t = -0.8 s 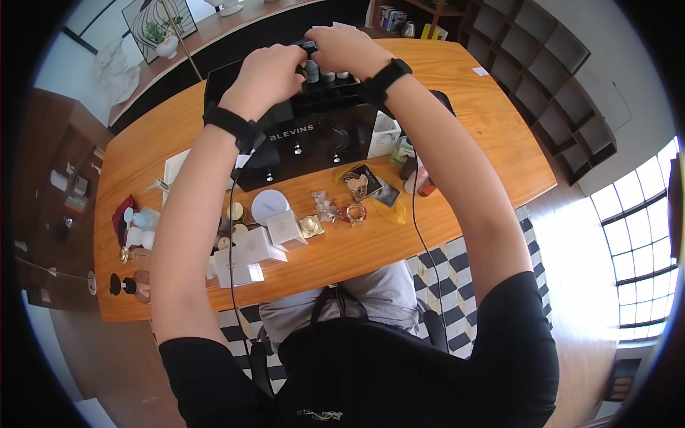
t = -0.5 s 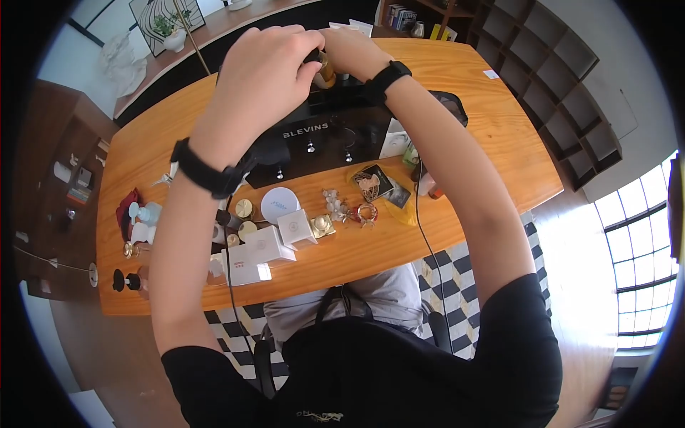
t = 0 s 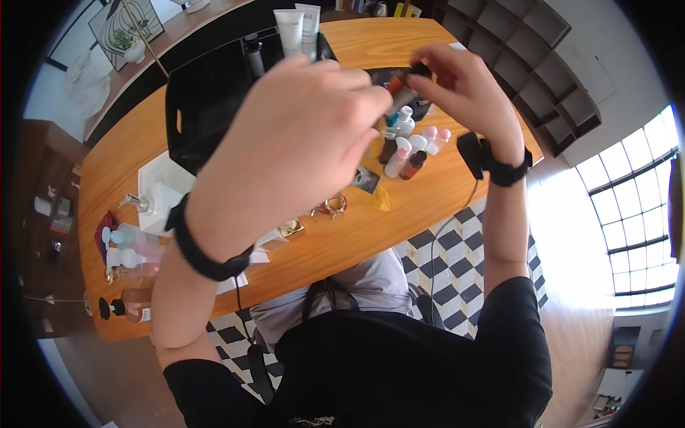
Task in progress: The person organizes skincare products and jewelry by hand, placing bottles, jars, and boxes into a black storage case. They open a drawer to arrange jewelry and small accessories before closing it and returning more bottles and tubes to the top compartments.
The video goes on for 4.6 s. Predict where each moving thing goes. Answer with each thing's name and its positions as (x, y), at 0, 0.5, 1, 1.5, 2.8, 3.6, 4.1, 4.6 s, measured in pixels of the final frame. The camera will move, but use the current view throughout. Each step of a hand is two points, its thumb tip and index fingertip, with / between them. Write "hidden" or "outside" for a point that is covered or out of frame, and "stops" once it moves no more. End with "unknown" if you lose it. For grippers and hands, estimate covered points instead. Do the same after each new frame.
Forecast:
small amber bottle with black cap: (402, 81) (465, 153) (441, 156) (442, 156) (442, 156) (442, 156) (442, 156) hidden
wide white cream tube: (290, 32) (290, 32) (290, 32) (290, 32) (440, 65) (457, 150) (458, 154) hidden
left hand: (361, 127)/(371, 107) (444, 154)/(446, 154) (433, 143)/(432, 131) (250, 34)/(256, 12) (388, 175)/(400, 161) (413, 189)/(415, 169) (302, 116)/(296, 83) (225, 285)/(213, 262)
right hand: (410, 81)/(413, 65) (459, 153)/(460, 145) (442, 151)/(442, 143) (408, 66)/(409, 47) (469, 50)/(463, 48) (467, 138)/(467, 138) (441, 95)/(447, 85) (297, 8)/(310, 6)

